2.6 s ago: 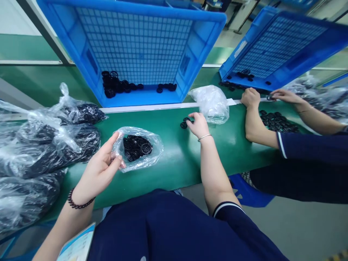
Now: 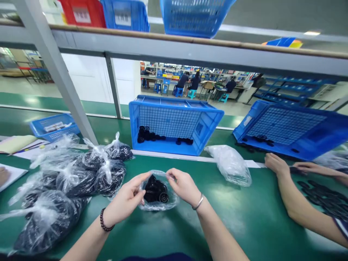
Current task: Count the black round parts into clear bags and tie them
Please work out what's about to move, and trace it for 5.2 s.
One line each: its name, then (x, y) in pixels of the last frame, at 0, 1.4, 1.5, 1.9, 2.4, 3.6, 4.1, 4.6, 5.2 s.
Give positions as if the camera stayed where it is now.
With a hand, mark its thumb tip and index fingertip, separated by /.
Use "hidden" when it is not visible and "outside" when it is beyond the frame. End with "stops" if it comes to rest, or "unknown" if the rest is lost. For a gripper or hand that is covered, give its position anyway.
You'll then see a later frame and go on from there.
clear bag of black parts: (158, 191) (169, 206) (169, 207) (164, 198) (158, 199) (143, 209) (138, 191) (151, 216) (162, 223)
left hand: (143, 188)/(150, 173) (125, 177)/(136, 178) (127, 177)/(134, 179) (132, 159)/(131, 165) (172, 200)/(161, 170) (131, 172)/(143, 186) (145, 188)/(153, 171) (144, 177)/(154, 195) (162, 194)/(158, 204)
right hand: (169, 174)/(167, 173) (193, 174)/(200, 177) (195, 173)/(201, 177) (197, 168)/(205, 175) (159, 181)/(159, 173) unknown

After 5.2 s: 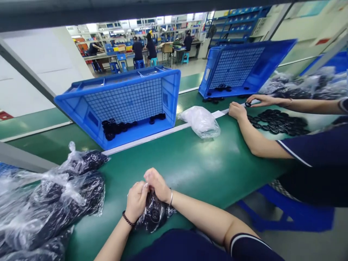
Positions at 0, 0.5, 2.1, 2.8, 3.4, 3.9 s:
clear bag of black parts: (153, 210) (151, 208) (137, 232) (148, 223) (141, 231) (142, 210)
left hand: (146, 183)/(147, 193) (136, 174)/(140, 178) (132, 242)/(136, 212) (138, 202)/(141, 203) (132, 204)/(141, 200) (143, 225)/(146, 224)
right hand: (148, 175)/(144, 177) (154, 166)/(148, 172) (148, 216)/(143, 210) (146, 201)/(152, 194) (143, 190)/(147, 195) (149, 172)/(157, 178)

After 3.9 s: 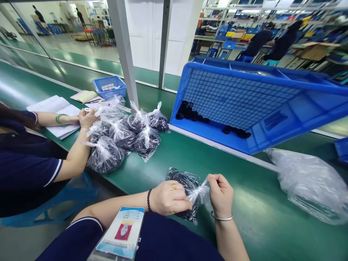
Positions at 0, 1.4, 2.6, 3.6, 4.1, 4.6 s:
clear bag of black parts: (186, 192) (138, 159) (131, 158) stops
pile of black round parts: (189, 112) (189, 112) (193, 112) (194, 118) (192, 119) (191, 122)
left hand: (191, 205)/(191, 207) (138, 151)/(138, 142) (188, 108)/(180, 107) (182, 103)/(182, 102) (182, 101)/(188, 104) (186, 102)/(192, 106)
right hand: (209, 172)/(211, 183) (191, 183)/(190, 178) (234, 128)/(242, 128) (209, 115)/(211, 116) (209, 110)/(204, 111) (208, 109)/(200, 107)

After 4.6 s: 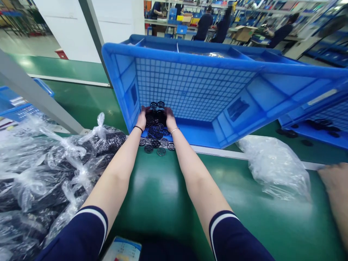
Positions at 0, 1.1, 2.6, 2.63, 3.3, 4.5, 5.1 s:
pile of black round parts: (156, 126) (157, 136) (178, 187) stops
black round part: hidden hidden (145, 208) (145, 209) (147, 240) outside outside
black round part: hidden hidden (200, 216) (199, 220) (188, 242) outside outside
black round part: hidden hidden hidden hidden hidden (164, 222) outside
black round part: hidden hidden hidden hidden hidden (175, 237) outside
left hand: (141, 104)/(152, 106) (152, 111)/(157, 111) (150, 192)/(149, 179) (149, 194)/(149, 180) (153, 211)/(155, 198) (164, 190)/(165, 192) (160, 209)/(160, 209)
right hand: (169, 108)/(161, 106) (156, 112)/(155, 111) (192, 197)/(190, 186) (189, 199)/(187, 189) (189, 210)/(188, 205) (173, 204)/(173, 199) (172, 221)/(173, 218)

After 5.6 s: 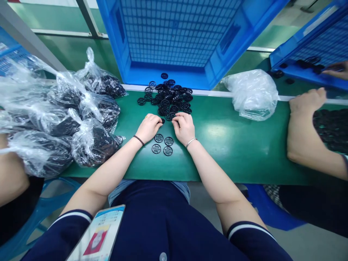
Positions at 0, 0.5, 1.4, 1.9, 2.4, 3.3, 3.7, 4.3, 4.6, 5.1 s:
left hand: (161, 122)/(161, 124) (158, 129)/(157, 130) (166, 125)/(167, 126) (157, 114)/(159, 116) (154, 118)/(154, 122) (159, 120)/(159, 122) (169, 112)/(173, 109) (177, 115)/(178, 116) (177, 115)/(178, 113) (179, 118)/(178, 117)
right hand: (173, 120)/(172, 121) (172, 132)/(172, 135) (174, 126)/(174, 127) (166, 115)/(165, 114) (167, 124)/(166, 125) (184, 122)/(184, 126) (187, 121)/(190, 121) (193, 115)/(191, 119) (191, 116)/(193, 112) (196, 112)/(195, 111)

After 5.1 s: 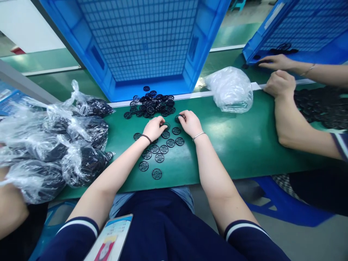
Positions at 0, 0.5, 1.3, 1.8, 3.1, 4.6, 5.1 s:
left hand: (165, 125)/(164, 124) (144, 118)/(145, 114) (153, 113)/(150, 107) (153, 126)/(152, 121) (176, 122)/(178, 120) (177, 112)/(180, 113) (176, 120)/(176, 119)
right hand: (180, 116)/(179, 115) (157, 116)/(154, 114) (162, 106)/(163, 107) (177, 115)/(177, 114) (186, 109)/(184, 107) (182, 112)/(179, 110) (183, 107)/(183, 108)

